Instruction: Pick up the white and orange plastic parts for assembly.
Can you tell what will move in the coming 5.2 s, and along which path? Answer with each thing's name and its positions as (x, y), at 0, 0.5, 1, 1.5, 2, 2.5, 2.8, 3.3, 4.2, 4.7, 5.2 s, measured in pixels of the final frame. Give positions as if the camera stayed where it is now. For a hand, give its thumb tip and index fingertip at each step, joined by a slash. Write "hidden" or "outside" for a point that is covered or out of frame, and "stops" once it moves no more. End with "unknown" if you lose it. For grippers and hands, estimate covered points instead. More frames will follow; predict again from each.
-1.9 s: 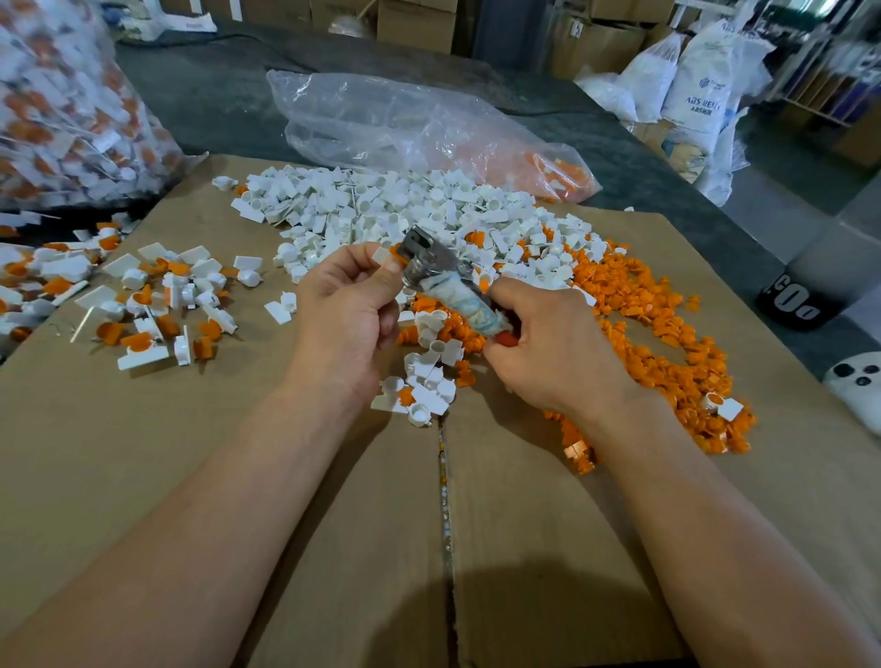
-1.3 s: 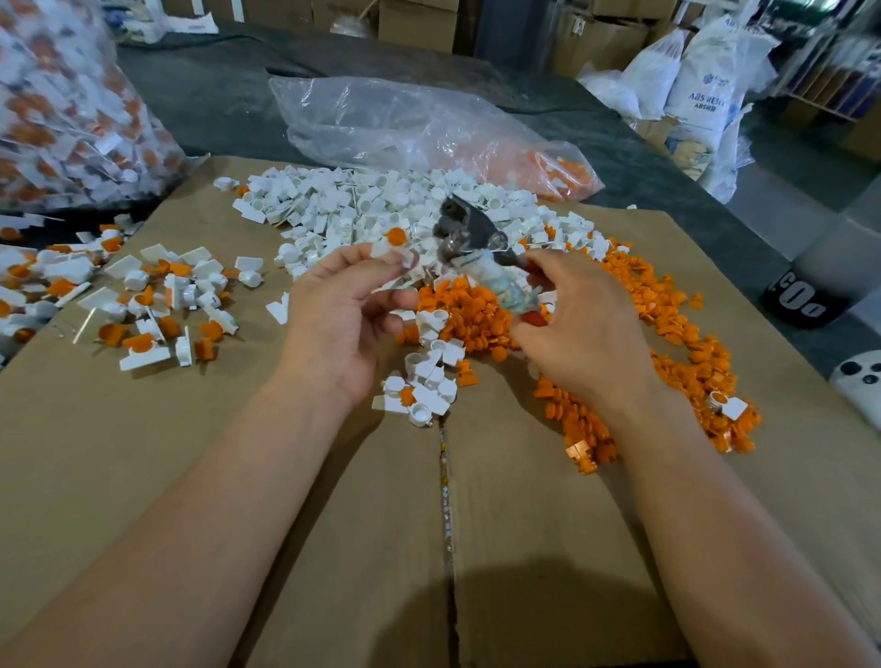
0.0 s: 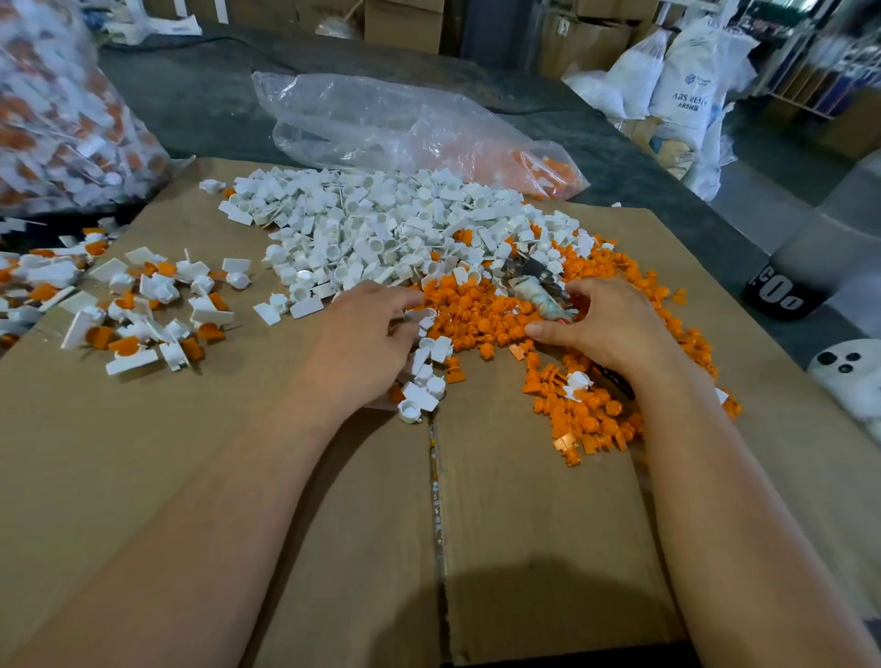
white plastic part: hidden (419, 332) (416, 304) (399, 286) (411, 286) (432, 300) (435, 302) (433, 302) (427, 302) (429, 309) (428, 310)
orange plastic cap: hidden hidden (486, 345) (483, 330) (487, 302) (468, 297) (451, 309) (446, 309) (443, 307) (444, 313) (443, 315)
left hand: (412, 308)/(424, 280) (424, 324)/(422, 317) (419, 306)/(417, 273) (396, 286)/(414, 260) (416, 300)/(416, 279) (435, 316)/(426, 310) (442, 317)/(435, 311) (438, 317)/(431, 312) (435, 321)/(428, 312) (437, 326)/(432, 318) (437, 327)/(429, 319)
right hand: (519, 323)/(564, 282) (525, 273)/(530, 259) (472, 352)/(470, 330) (472, 330)/(480, 330) (485, 301)/(476, 293) (465, 304)/(451, 265) (452, 309)/(456, 304) (445, 313)/(443, 297) (443, 313)/(433, 276) (436, 328)/(439, 297) (441, 328)/(437, 283)

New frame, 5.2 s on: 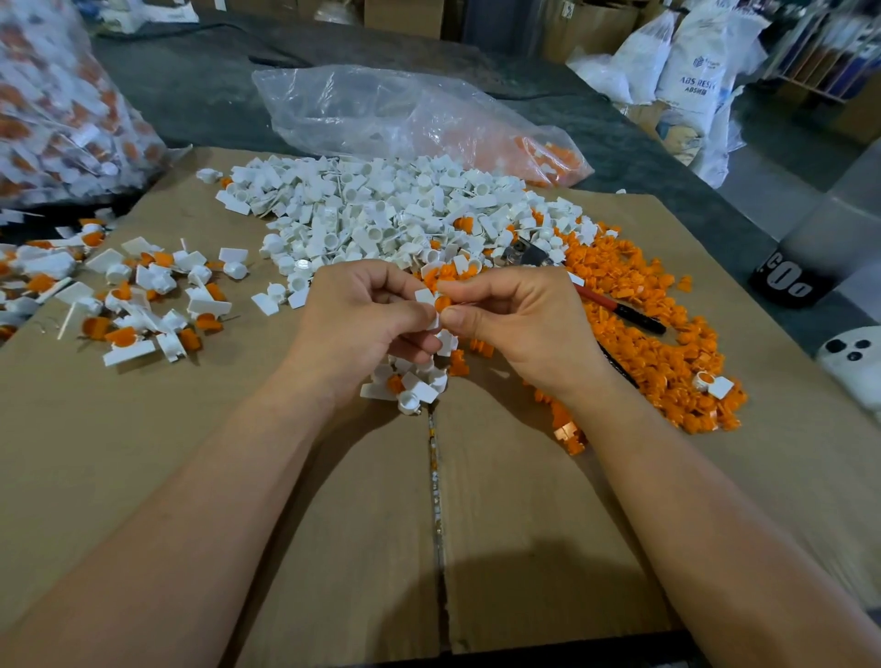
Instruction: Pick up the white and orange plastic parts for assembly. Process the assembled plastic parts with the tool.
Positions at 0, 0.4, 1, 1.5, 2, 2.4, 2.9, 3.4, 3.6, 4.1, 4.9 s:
pliers with taped red and black handles: (553, 269) (553, 269) (553, 269) (553, 269) (553, 269) (553, 269) (553, 269) (553, 269) (553, 269) (553, 269) (545, 286)
right hand: (440, 316)/(436, 270) (436, 319)/(432, 272) (430, 320)/(434, 247) (438, 314)/(435, 264) (441, 321)/(442, 253) (444, 321)/(438, 261) (446, 318)/(433, 269) (437, 322)/(439, 257) (441, 319)/(440, 260) (434, 330)/(435, 269) (532, 328)/(572, 284)

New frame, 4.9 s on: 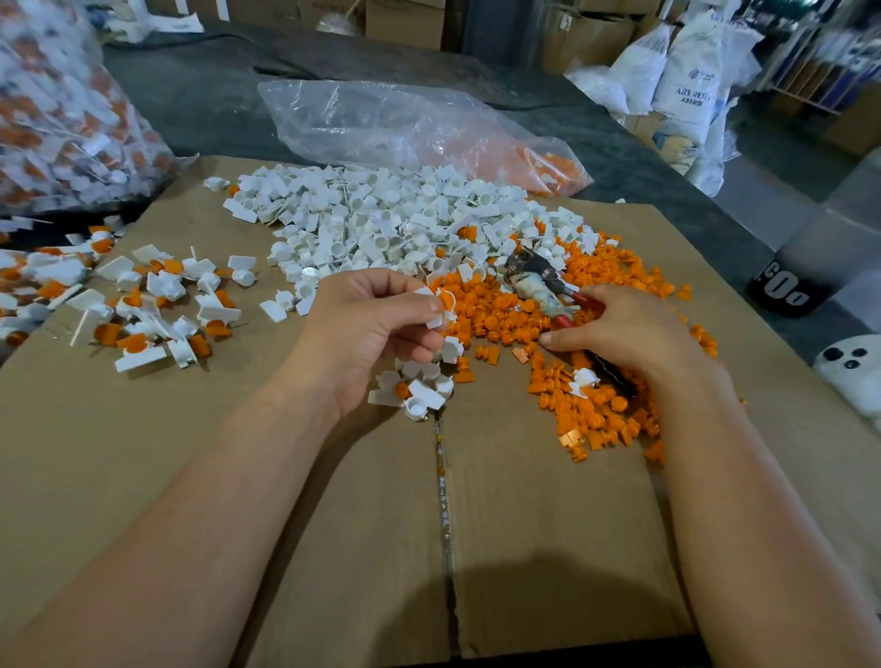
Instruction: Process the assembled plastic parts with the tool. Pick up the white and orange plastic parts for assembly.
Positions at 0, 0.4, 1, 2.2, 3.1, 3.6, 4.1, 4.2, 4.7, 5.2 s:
pliers with taped red and black handles: (548, 295) (555, 248) (466, 280) (450, 298) (543, 279) (538, 293) (532, 283) (615, 315) stops
white plastic part: (432, 300) (401, 269) (384, 248) (373, 260) (171, 235) hidden hidden hidden hidden hidden
orange plastic cap: (446, 300) (414, 264) (399, 243) (387, 257) (148, 237) hidden hidden hidden hidden hidden
white plastic part: hidden hidden hidden hidden hidden hidden (409, 320) (409, 301) (411, 282) (422, 288)
orange plastic cap: hidden hidden hidden hidden hidden hidden hidden hidden (483, 351) (468, 295)
left hand: (443, 310)/(435, 307) (416, 276)/(409, 275) (400, 250)/(395, 249) (388, 266)/(387, 267) (157, 235)/(216, 242) (390, 305)/(390, 296) (410, 310)/(409, 309) (410, 293)/(409, 299) (405, 271)/(408, 270) (421, 269)/(427, 281)
right hand: (535, 336)/(574, 292) (562, 294)/(570, 236) (495, 326)/(480, 267) (473, 330)/(462, 310) (527, 309)/(568, 258) (517, 320)/(561, 280) (521, 290)/(551, 258) (516, 274)/(520, 265) (473, 354)/(470, 335) (466, 300)/(458, 268)

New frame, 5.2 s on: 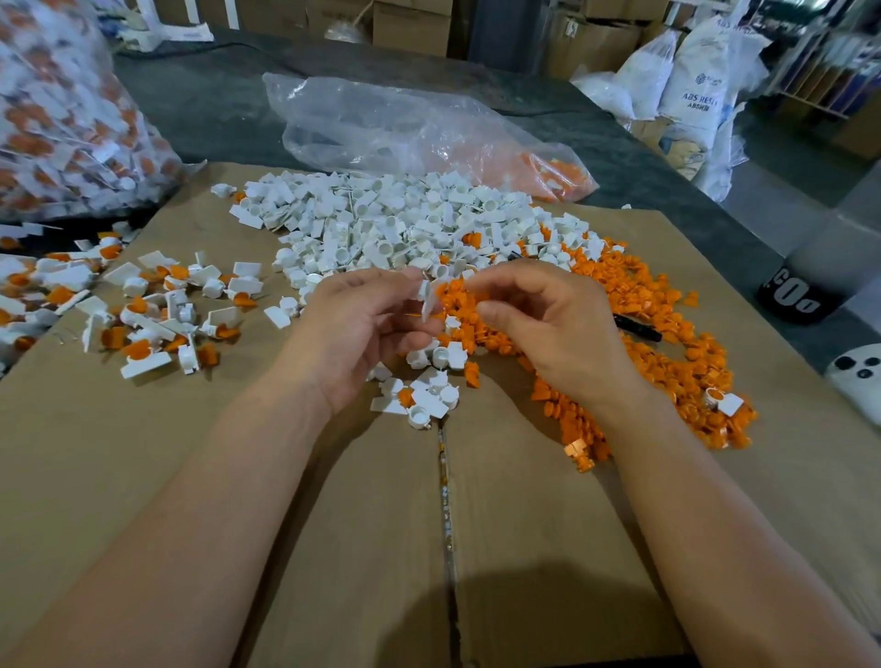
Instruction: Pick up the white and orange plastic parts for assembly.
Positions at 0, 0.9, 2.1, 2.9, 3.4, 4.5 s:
white plastic part: (425, 295) (454, 303) (449, 297) (446, 298) (434, 299) (426, 298)
orange plastic cap: (472, 302) (467, 297) (465, 297) (462, 305) (453, 309) (444, 305)
left hand: (425, 276)/(431, 287) (464, 320)/(470, 289) (450, 304)/(462, 290) (449, 304)/(460, 285) (442, 311)/(441, 301) (442, 315)/(433, 306)
right hand: (470, 306)/(462, 275) (468, 299)/(474, 293) (465, 310)/(460, 258) (457, 315)/(462, 271) (441, 327)/(440, 273) (446, 333)/(437, 275)

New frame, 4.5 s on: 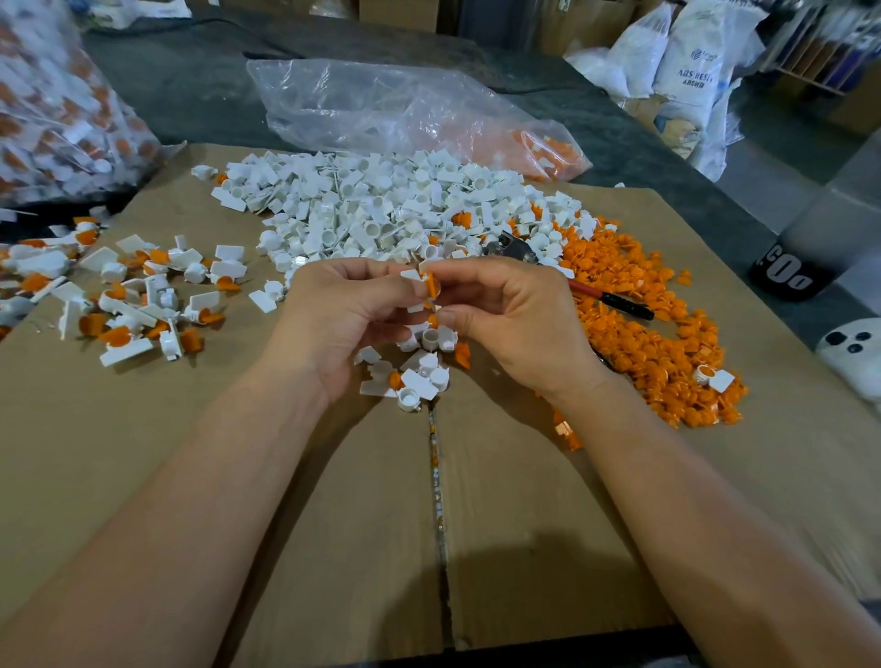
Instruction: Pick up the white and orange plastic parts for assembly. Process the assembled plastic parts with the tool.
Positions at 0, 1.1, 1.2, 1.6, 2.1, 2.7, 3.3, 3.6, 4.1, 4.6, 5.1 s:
pliers with taped red and black handles: (567, 284) (567, 284) (567, 284) (567, 284) (567, 284) (532, 282) (533, 285) (534, 266) (514, 250) (465, 269) (456, 275)
white plastic part: (413, 278) (423, 284) (423, 283) (424, 286) (424, 287) (410, 277) (408, 276) (399, 270) (392, 253) (380, 241) (379, 243)
orange plastic cap: (432, 285) (441, 295) (442, 294) (442, 295) (444, 298) (427, 279) (425, 279) (418, 273) (411, 251) (398, 236) (395, 240)
left hand: (430, 295)/(420, 286) (437, 300)/(432, 293) (438, 302)/(433, 293) (438, 303)/(435, 296) (441, 304)/(434, 298) (424, 287)/(413, 276) (426, 287)/(415, 274) (416, 282)/(407, 274) (412, 260)/(400, 256) (398, 244)/(391, 241) (395, 249)/(387, 246)
right hand: (435, 315)/(425, 254) (434, 311)/(427, 265) (437, 311)/(430, 263) (438, 310)/(429, 270) (436, 311)/(430, 259) (516, 323)/(565, 264) (527, 307)/(563, 282) (543, 289)/(560, 259) (520, 277)/(513, 235) (466, 298)/(473, 260) (451, 303)/(467, 296)

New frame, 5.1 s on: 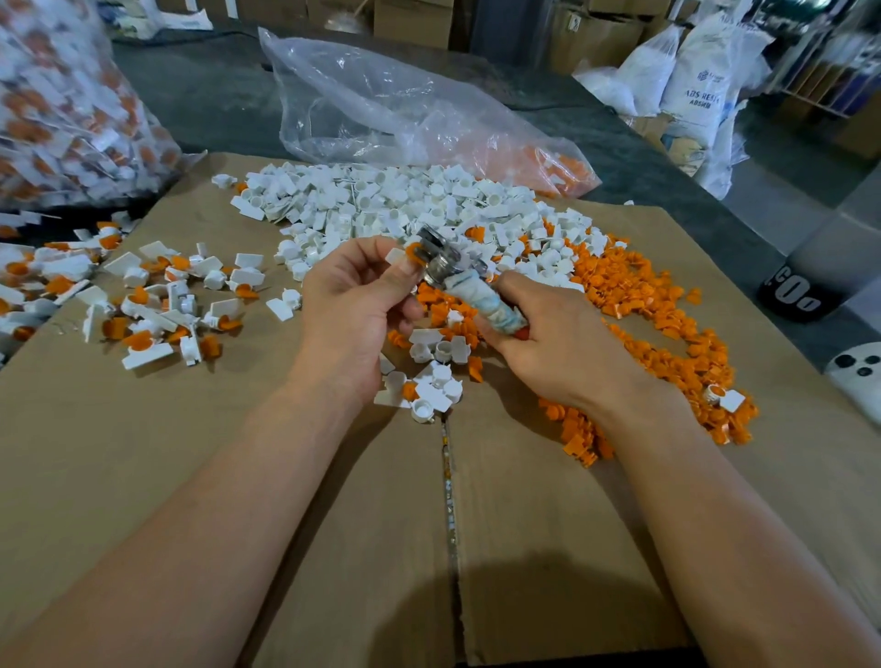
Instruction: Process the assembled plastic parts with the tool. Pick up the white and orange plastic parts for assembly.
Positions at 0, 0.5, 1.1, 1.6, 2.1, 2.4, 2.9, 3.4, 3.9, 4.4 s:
pliers with taped red and black handles: (474, 289) (466, 299) (462, 299) (486, 282) (556, 282) (555, 293) (541, 301) (537, 298) (556, 289) (556, 289)
white plastic part: (398, 256) (392, 263) (388, 263) (377, 256) (179, 242) hidden hidden hidden hidden hidden
orange plastic cap: (414, 253) (405, 261) (402, 260) (391, 249) (158, 240) hidden hidden hidden hidden hidden
white plastic part: hidden hidden hidden (375, 361) (375, 361) (375, 361) (382, 349) (430, 309) (433, 306) (432, 299)
left hand: (413, 263)/(407, 260) (407, 272)/(401, 271) (400, 274)/(397, 269) (392, 258)/(390, 262) (171, 241)/(215, 244) (371, 277)/(368, 270) (385, 364)/(394, 343) (427, 308)/(425, 302) (431, 322)/(433, 297) (435, 318)/(436, 299)
right hand: (466, 317)/(481, 310) (466, 333)/(472, 313) (461, 329)/(476, 315) (477, 303)/(504, 260) (539, 300)/(575, 257) (533, 317)/(570, 268) (519, 324)/(554, 278) (524, 276)/(535, 256) (465, 342)/(451, 323) (462, 332)/(480, 327)

